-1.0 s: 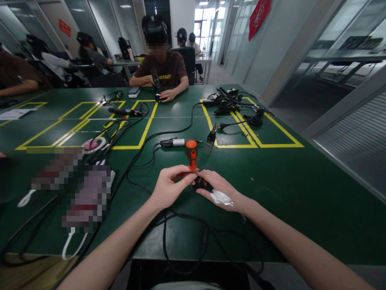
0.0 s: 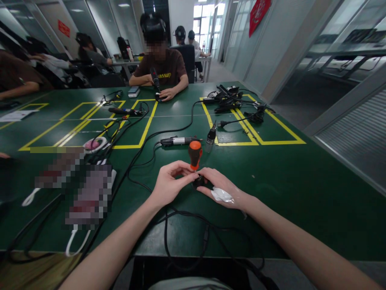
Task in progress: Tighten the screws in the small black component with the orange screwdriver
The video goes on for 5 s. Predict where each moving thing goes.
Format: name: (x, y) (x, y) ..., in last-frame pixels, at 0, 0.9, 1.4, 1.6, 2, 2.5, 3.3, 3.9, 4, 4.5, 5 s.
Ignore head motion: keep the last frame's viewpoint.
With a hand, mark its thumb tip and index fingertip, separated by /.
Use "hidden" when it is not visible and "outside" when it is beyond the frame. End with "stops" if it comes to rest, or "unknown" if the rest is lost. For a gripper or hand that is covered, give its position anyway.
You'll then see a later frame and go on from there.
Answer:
left hand: (199, 177)/(196, 172) (198, 172)/(198, 172) (199, 172)/(198, 170) (199, 173)/(196, 172) (197, 172)/(197, 172) (200, 176)/(195, 172) (192, 164)/(198, 161) (196, 169)/(189, 162) (196, 169)/(191, 159) (199, 170)/(190, 164) (205, 168)/(198, 132)

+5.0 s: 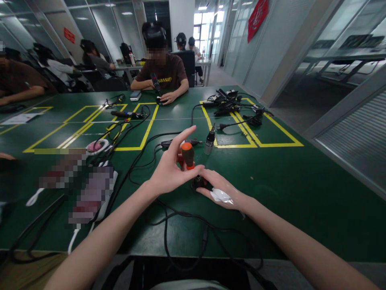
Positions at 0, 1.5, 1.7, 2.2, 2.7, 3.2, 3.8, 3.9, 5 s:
left hand: (204, 169)/(197, 134) (207, 148)/(203, 153) (205, 146)/(196, 159) (205, 148)/(200, 158) (211, 149)/(203, 157) (209, 149)/(200, 158) (209, 146)/(199, 157) (211, 146)/(207, 153) (208, 149)/(202, 159)

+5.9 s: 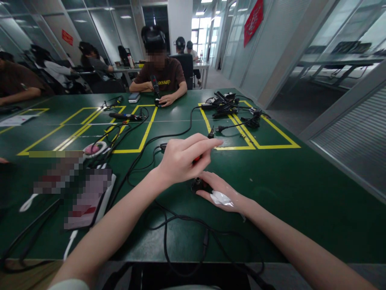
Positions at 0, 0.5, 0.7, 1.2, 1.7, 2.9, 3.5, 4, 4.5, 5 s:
left hand: (207, 150)/(219, 146) (205, 153)/(218, 147) (211, 154)/(210, 157) (214, 156)/(207, 158) (213, 155)/(204, 162) (211, 157)/(212, 158) (209, 160)/(214, 158) (208, 160)/(213, 158) (206, 164)/(216, 157) (210, 162)/(214, 156)

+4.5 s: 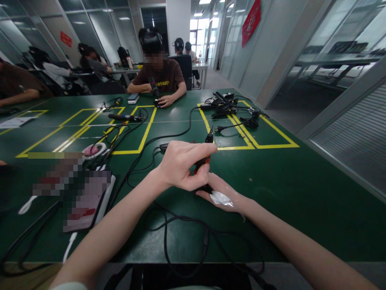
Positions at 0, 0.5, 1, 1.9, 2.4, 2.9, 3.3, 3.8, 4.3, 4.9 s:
left hand: (206, 164)/(215, 157) (209, 162)/(213, 156) (204, 165)/(212, 160) (210, 162)/(214, 155) (207, 163)/(218, 152) (207, 163)/(217, 151) (203, 163)/(217, 151) (204, 163)/(216, 151) (208, 158)/(198, 161) (205, 154)/(214, 151)

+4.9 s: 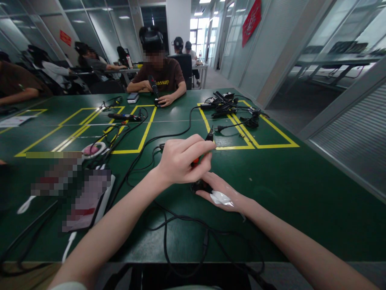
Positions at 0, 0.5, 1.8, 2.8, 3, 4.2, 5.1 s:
left hand: (205, 153)/(214, 150) (208, 154)/(208, 157) (207, 155)/(197, 162) (206, 152)/(213, 151) (203, 158)/(212, 154) (204, 154)/(207, 158) (205, 162)/(217, 152)

